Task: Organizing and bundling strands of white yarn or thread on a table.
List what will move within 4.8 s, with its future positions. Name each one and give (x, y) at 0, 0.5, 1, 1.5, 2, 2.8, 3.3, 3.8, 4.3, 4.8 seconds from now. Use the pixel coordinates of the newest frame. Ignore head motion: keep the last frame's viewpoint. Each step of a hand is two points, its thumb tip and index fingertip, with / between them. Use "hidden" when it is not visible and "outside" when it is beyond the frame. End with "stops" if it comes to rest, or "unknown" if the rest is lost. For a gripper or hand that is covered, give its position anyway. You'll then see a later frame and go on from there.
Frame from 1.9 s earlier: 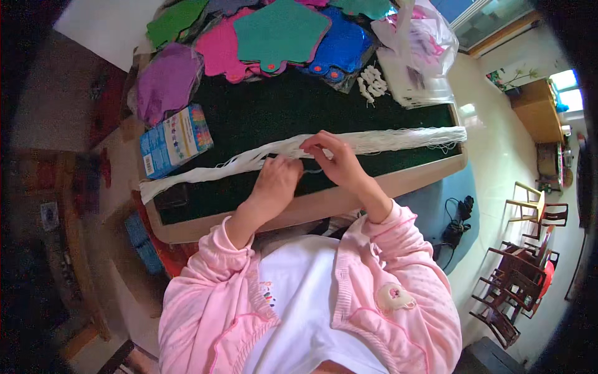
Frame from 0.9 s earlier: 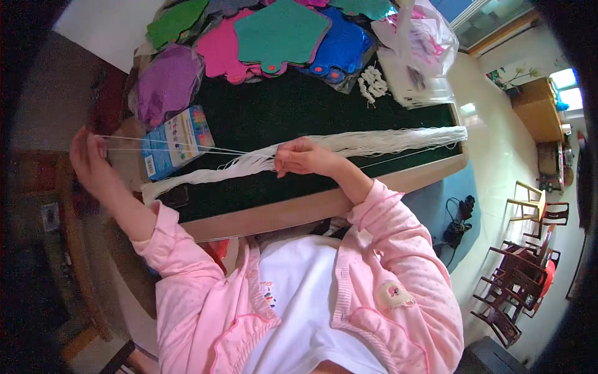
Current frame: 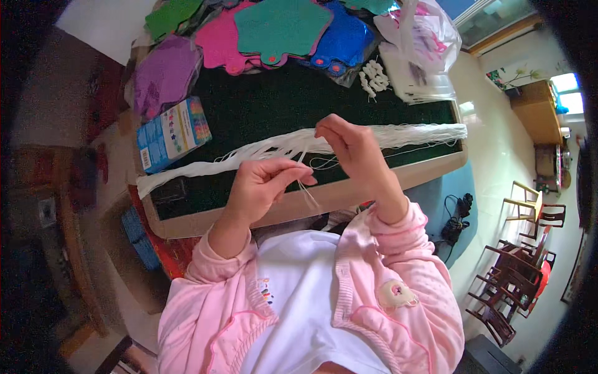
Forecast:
white thread strand: (303, 168) (300, 167) (284, 160) (194, 192) (303, 167) (301, 167) (291, 145) (305, 161) (302, 153) (301, 164)
left hand: (300, 172)/(309, 170) (299, 176)/(313, 180) (277, 144)/(285, 153) (103, 257)/(139, 257) (286, 166)/(297, 167) (294, 172)/(311, 180) (282, 136)/(293, 137) (295, 157)/(300, 170) (291, 150)/(304, 164) (299, 168)/(305, 175)
right hand: (326, 136)/(320, 130) (313, 165)/(305, 153) (294, 181)/(293, 173) (305, 144)/(303, 145) (319, 163)/(312, 164) (311, 161)/(306, 154) (303, 174)/(302, 170) (315, 157)/(314, 151) (305, 177)/(303, 170) (311, 183)/(308, 176)

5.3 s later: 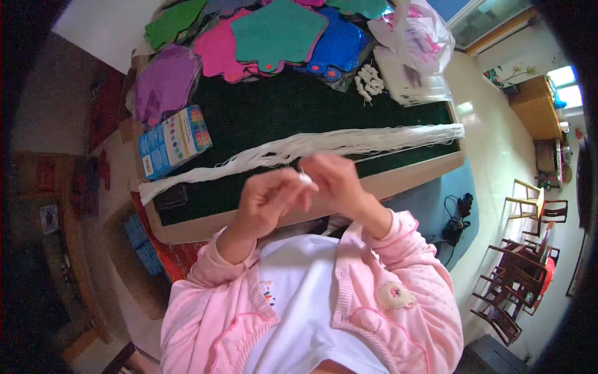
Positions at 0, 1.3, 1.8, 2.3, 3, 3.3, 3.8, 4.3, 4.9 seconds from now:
white thread strand: (306, 180) (313, 196) (300, 164) (294, 164) (293, 152) (302, 166) (301, 174) (300, 172) (305, 175)
left hand: (297, 181)/(309, 192) (307, 202)/(314, 207) (297, 169)/(302, 168) (285, 171)/(298, 170) (295, 172)/(304, 157) (297, 175)/(300, 168) (298, 183)/(304, 177) (295, 178)/(304, 181) (301, 178)/(299, 158)
right hand: (311, 178)/(300, 167) (316, 177)/(311, 172) (305, 192)/(299, 186) (308, 192)/(302, 180) (309, 182)/(306, 177) (323, 166)/(323, 150) (312, 179)/(306, 170) (310, 186)/(308, 175) (309, 177)/(306, 167)

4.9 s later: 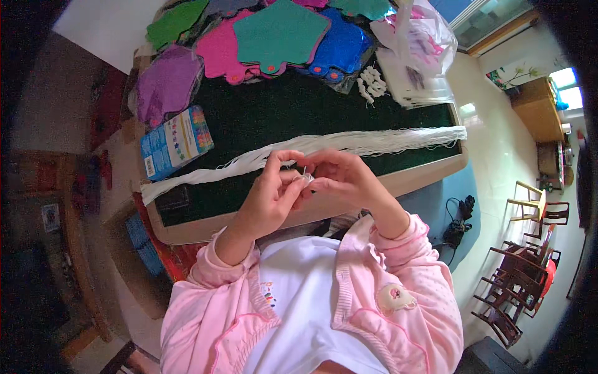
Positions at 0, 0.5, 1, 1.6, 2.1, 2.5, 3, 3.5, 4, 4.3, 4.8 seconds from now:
white thread strand: (306, 178) (299, 173) (302, 174) (300, 173) (299, 171) (302, 185) (314, 190) (313, 172) (316, 167) (312, 177) (368, 94)
left hand: (302, 181)/(301, 161) (293, 170)/(291, 159) (296, 169)/(299, 164) (293, 163)/(299, 162) (292, 162)/(295, 157) (296, 165)/(307, 182) (304, 188)/(305, 186) (308, 177)/(310, 173) (305, 168)/(306, 166) (303, 186)/(307, 182) (307, 183)/(311, 178)
right hand: (311, 180)/(308, 170) (315, 168)/(315, 167) (312, 175)/(313, 169) (313, 179)/(314, 174) (313, 180)/(314, 176) (318, 200)/(318, 191) (318, 180)/(321, 176) (314, 188)/(310, 184) (314, 183)/(312, 174) (318, 182)/(319, 176) (372, 97)/(372, 92)

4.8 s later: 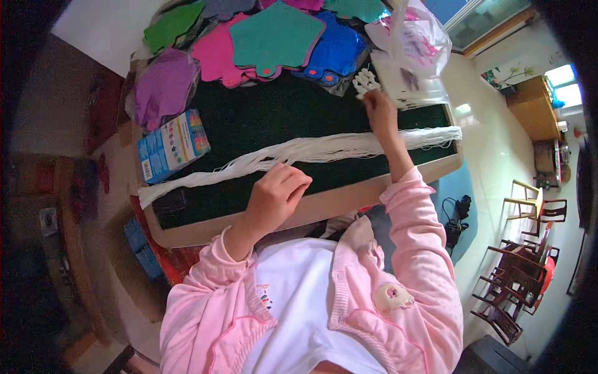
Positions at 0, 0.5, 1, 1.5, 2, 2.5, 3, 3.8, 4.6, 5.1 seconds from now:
white thread strand: hidden hidden hidden hidden hidden hidden (325, 165) (298, 158) (224, 162) (305, 166)
left hand: (303, 185)/(307, 179) (296, 175)/(300, 166) (299, 183)/(304, 161) (299, 183)/(304, 163) (299, 178)/(303, 159) (299, 179)/(303, 159) (301, 179)/(305, 159) (329, 165)/(328, 166) (177, 133)/(185, 131) (290, 156)/(292, 135)
right hand: (367, 98)/(367, 94) (377, 99)/(378, 94) (350, 145)/(348, 142) (347, 151)/(347, 149) (352, 147)/(352, 144) (338, 164)/(339, 159) (339, 167)/(340, 162) (302, 178)/(289, 158) (302, 173)/(296, 154) (327, 162)/(323, 159)

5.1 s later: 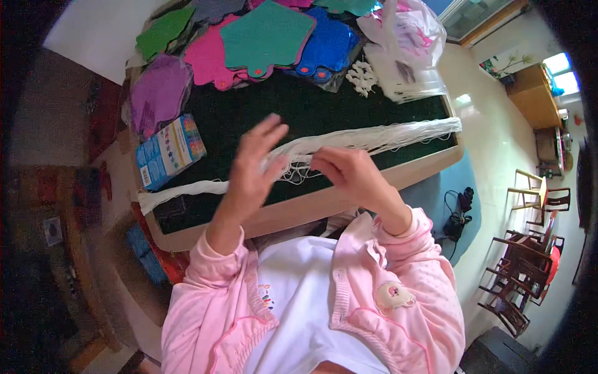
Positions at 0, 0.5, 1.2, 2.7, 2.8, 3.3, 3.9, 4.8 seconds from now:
white thread strand: (301, 165) (289, 177) (283, 173) (245, 177) (287, 168) (289, 156) (296, 176) (302, 177)
left hand: (285, 156)/(285, 135) (285, 160)/(297, 160) (264, 155)/(283, 165) (225, 180)/(236, 202) (268, 158)/(281, 184) (280, 158)/(300, 158) (286, 173)/(295, 186) (295, 175)/(303, 183)
right hand: (322, 161)/(319, 158) (305, 205)/(294, 197) (298, 178)/(291, 171) (306, 134)/(298, 135) (302, 146)/(284, 140) (300, 177)/(298, 174) (302, 174)/(298, 170) (315, 175)/(308, 168)

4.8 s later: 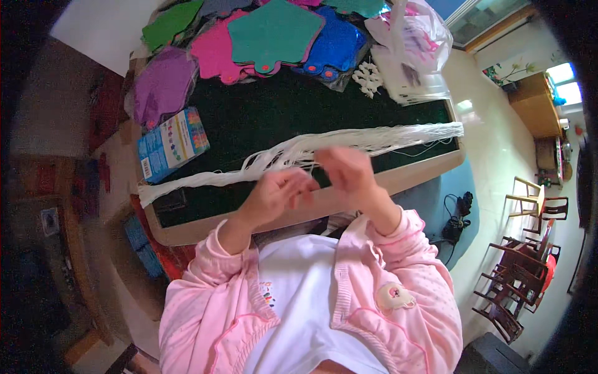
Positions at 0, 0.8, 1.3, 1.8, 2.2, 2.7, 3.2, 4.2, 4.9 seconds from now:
white thread strand: (308, 174) (303, 155) (307, 164) (290, 146) (303, 166) (301, 156) (309, 179) (299, 154) (300, 164)
left hand: (301, 171)/(309, 181) (294, 154)/(305, 170) (298, 163)/(308, 162) (292, 163)/(305, 167) (301, 175)/(310, 171) (293, 169)/(313, 156) (302, 183)/(311, 172) (302, 173)/(312, 157) (300, 171)/(310, 168)
right hand: (322, 173)/(315, 165) (314, 169)/(311, 161) (318, 166)/(312, 158) (310, 184)/(305, 177) (312, 184)/(310, 173) (310, 183)/(308, 179) (320, 173)/(317, 167) (317, 177)/(314, 170) (328, 161)/(320, 140)

